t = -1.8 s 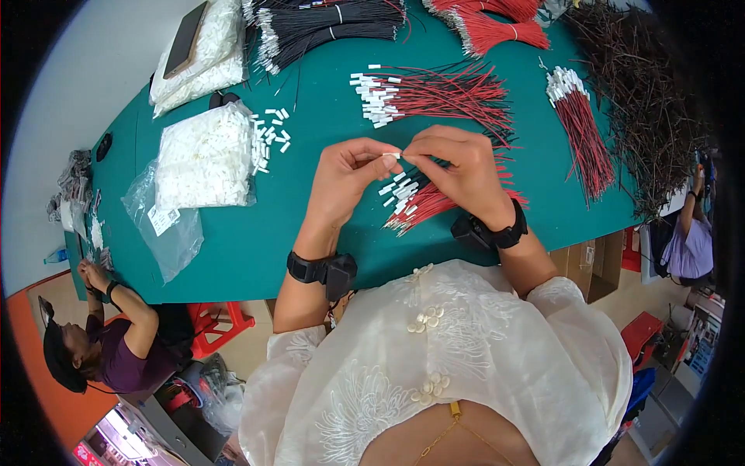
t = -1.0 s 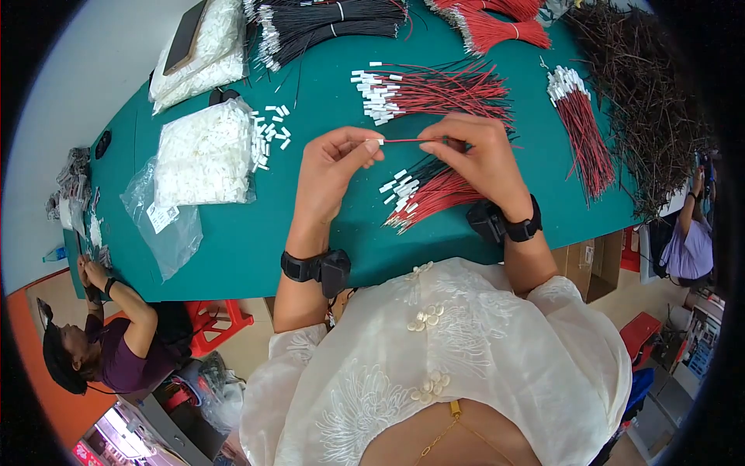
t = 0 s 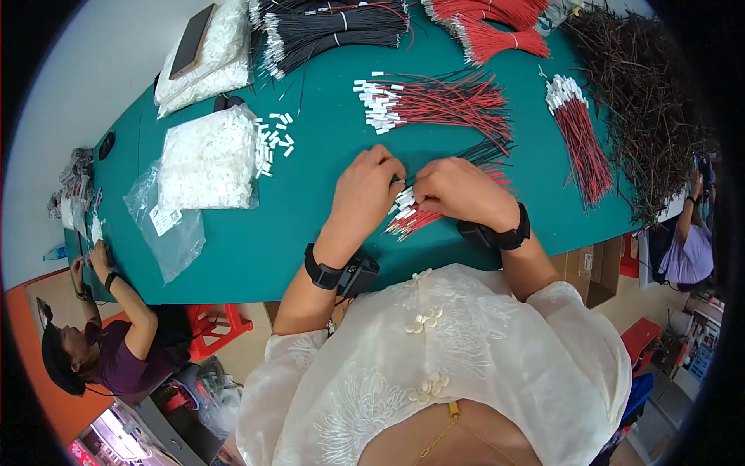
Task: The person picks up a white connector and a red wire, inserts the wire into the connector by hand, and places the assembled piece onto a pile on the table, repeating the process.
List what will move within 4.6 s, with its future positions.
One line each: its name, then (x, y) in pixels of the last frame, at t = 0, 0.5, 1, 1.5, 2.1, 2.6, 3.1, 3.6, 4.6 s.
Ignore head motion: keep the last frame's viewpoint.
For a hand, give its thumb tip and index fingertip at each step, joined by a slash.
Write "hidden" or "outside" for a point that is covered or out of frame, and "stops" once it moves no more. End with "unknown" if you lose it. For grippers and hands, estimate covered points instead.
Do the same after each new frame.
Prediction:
white connector with black lead: (396, 178) (384, 148) (390, 151) (393, 153) (393, 154) (392, 152) (391, 154) (393, 155) (399, 161)
red wire: hidden (427, 150) (422, 149) (421, 151) (424, 151) (424, 151) (425, 150) (423, 156) (442, 165)
left hand: (396, 181)/(398, 174) (382, 150)/(384, 142) (386, 154)/(388, 142) (389, 155)/(391, 144) (389, 155)/(393, 145) (388, 154)/(392, 144) (390, 158)/(393, 145) (391, 158)/(396, 146) (393, 161)/(397, 153)
right hand: (427, 205)/(429, 196) (429, 165)/(433, 163) (425, 153)/(424, 144) (424, 155)/(423, 145) (427, 154)/(425, 143) (431, 153)/(429, 144) (429, 153)/(428, 143) (426, 160)/(425, 149) (421, 163)/(417, 157)

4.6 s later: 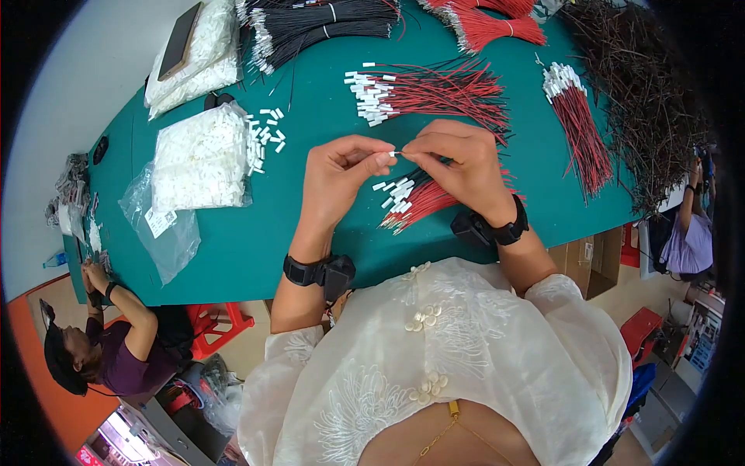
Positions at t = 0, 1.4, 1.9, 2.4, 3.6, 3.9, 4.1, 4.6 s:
white connector with black lead: (391, 154) (384, 146) (391, 66) stops
red wire: (436, 157) (427, 140) hidden hidden hidden hidden hidden hidden
white connector with black lead: (378, 186) (378, 186) (382, 186) (369, 143) (375, 143) stops
red wire: hidden hidden hidden hidden hidden (420, 186) (422, 140) (418, 140)
left hand: (385, 154)/(389, 146) (381, 148)/(383, 135) (373, 183)/(379, 169) (371, 150)/(368, 141) (376, 146)/(373, 139) stops
right hand: (414, 155)/(410, 149) (413, 146)/(409, 140) (439, 132)/(437, 122) (420, 186)/(422, 179) (420, 188)/(417, 180) (418, 184)/(419, 182) (426, 143)/(427, 137) (417, 144)/(415, 135)

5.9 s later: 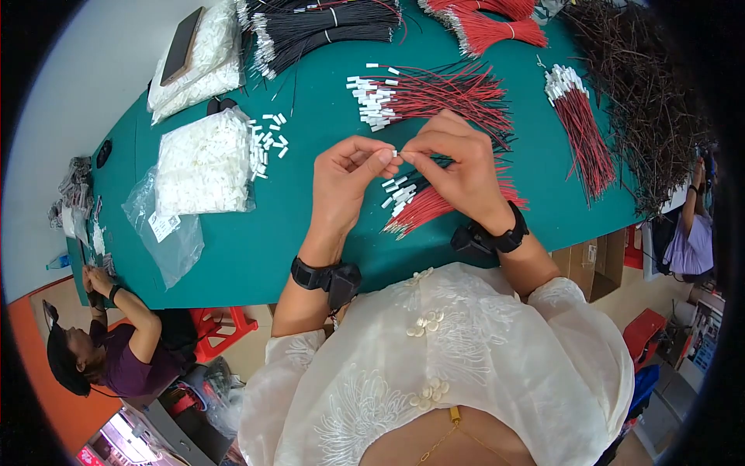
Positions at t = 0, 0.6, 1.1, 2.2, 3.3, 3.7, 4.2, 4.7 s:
white connector with black lead: hidden hidden (379, 157) (376, 150) (382, 156) (387, 160) (352, 125) hidden
red wire: hidden hidden hidden (420, 143) (417, 158) (431, 162) (425, 115) hidden
left hand: (388, 151)/(390, 146) (379, 157)/(376, 146) (378, 155)/(381, 155) (379, 157)/(376, 139) (385, 162)/(382, 148) (388, 165)/(387, 152) (353, 137)/(351, 128) (397, 179)/(397, 173)
right hand: (412, 154)/(411, 148) (458, 107)/(460, 98) (414, 210)/(420, 203) (421, 147)/(421, 138) (412, 159)/(411, 149) (409, 163)/(409, 155) (433, 139)/(429, 123) (416, 208)/(419, 202)

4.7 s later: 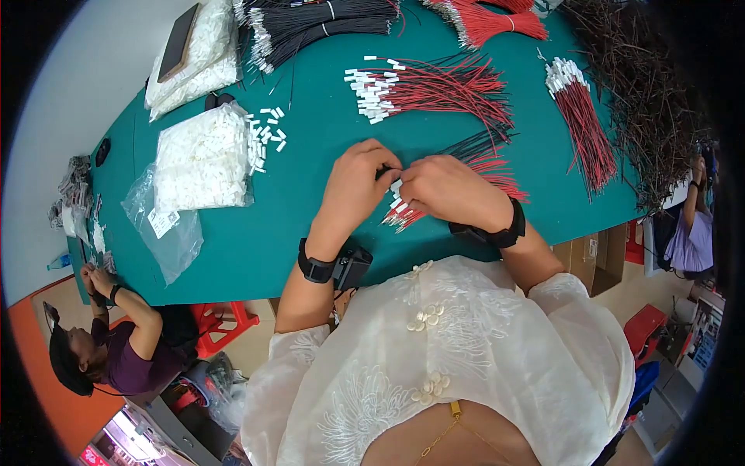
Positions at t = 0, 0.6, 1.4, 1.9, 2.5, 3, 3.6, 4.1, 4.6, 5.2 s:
white connector with black lead: hidden (379, 144) (379, 143) (383, 142) (387, 147) (394, 153) (353, 133) hidden hidden hidden
red wire: hidden (416, 169) (420, 139) (423, 137) (417, 146) (433, 154) (420, 125) hidden hidden hidden
white connector with black lead: hidden (380, 177) (380, 177) (380, 177) (380, 177) (380, 177) (380, 177) (381, 175) (375, 145) (368, 140)
left hand: (396, 172)/(396, 165) (370, 138)/(381, 134) (381, 148)/(378, 133) (383, 146)/(381, 134) (386, 150)/(388, 138) (392, 156)/(392, 144) (363, 135)/(363, 125) (377, 170)/(379, 160) (373, 147)/(376, 139) (371, 147)/(369, 133)
right hand: (416, 201)/(419, 195) (416, 176)/(415, 168) (422, 141)/(422, 132) (425, 141)/(426, 132) (420, 149)/(417, 139) (413, 155)/(415, 147) (424, 146)/(422, 132) (418, 202)/(421, 197) (415, 192)/(411, 183) (424, 188)/(423, 182)

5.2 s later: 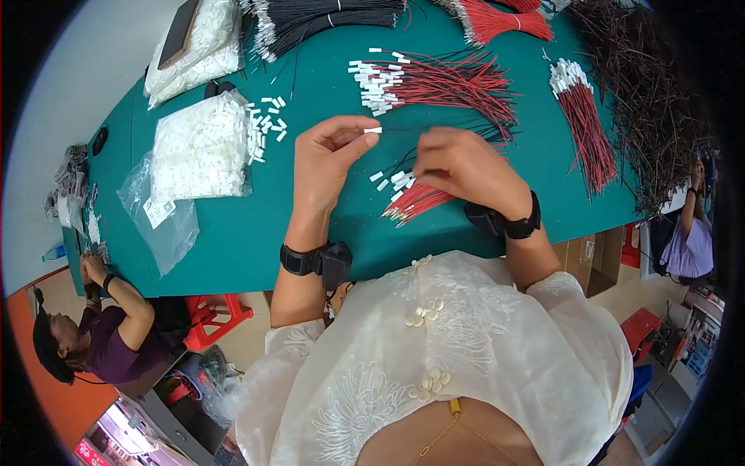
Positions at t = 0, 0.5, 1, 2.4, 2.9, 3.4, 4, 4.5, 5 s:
white connector with black lead: (372, 130) (371, 128) (380, 133) (391, 138) (395, 139) (397, 139) (398, 141) (352, 121) hidden
red wire: hidden hidden (427, 133) (420, 136) (420, 137) (422, 135) (432, 138) (422, 116) hidden
left hand: (374, 139)/(373, 124) (371, 130)/(370, 118) (379, 136)/(378, 124) (387, 142)/(387, 127) (391, 146)/(388, 131) (392, 146)/(390, 133) (394, 147)/(393, 134) (354, 122)/(352, 113) (374, 176)/(374, 170)
right hand: (427, 182)/(426, 175) (427, 189)/(425, 183) (432, 138)/(426, 123) (420, 137)/(424, 130) (419, 137)/(423, 130) (419, 138)/(422, 133) (416, 140)/(419, 135) (435, 138)/(433, 129) (429, 195)/(431, 191)

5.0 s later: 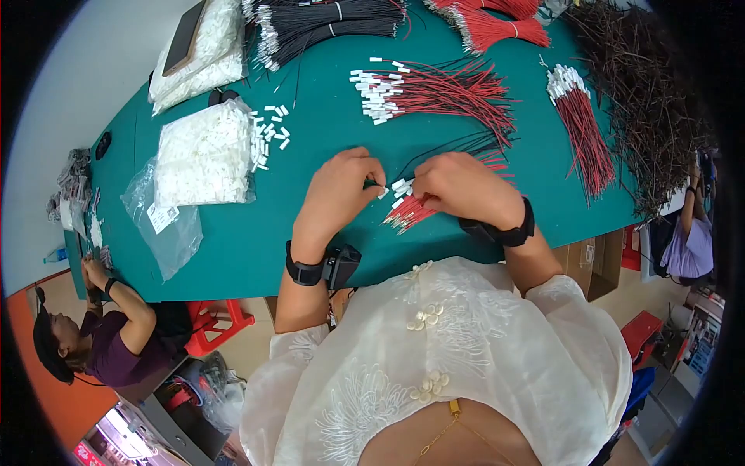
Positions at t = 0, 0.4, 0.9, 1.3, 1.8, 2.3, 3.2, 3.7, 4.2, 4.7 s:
white connector with black lead: (377, 184) (382, 149) (382, 140) (382, 140) (387, 142) (382, 139) (385, 139) (390, 143) stops
red wire: hidden hidden (423, 134) (422, 135) (422, 138) (423, 137) (422, 138) (419, 142) (428, 145) (430, 149)
left hand: (375, 183)/(375, 177) (378, 149)/(381, 145) (376, 140)/(385, 132) (375, 139)/(387, 129) (379, 143)/(388, 132) (380, 146)/(380, 128) (376, 137)/(382, 133) (381, 139)/(388, 139) stops
right hand: (429, 202)/(431, 198) (421, 188)/(423, 182) (427, 142)/(423, 133) (427, 136)/(428, 130) (427, 140)/(428, 135) (428, 138)/(429, 132) (428, 137)/(430, 134) (417, 143)/(422, 138) (411, 147)/(414, 141) (409, 148)/(411, 141)

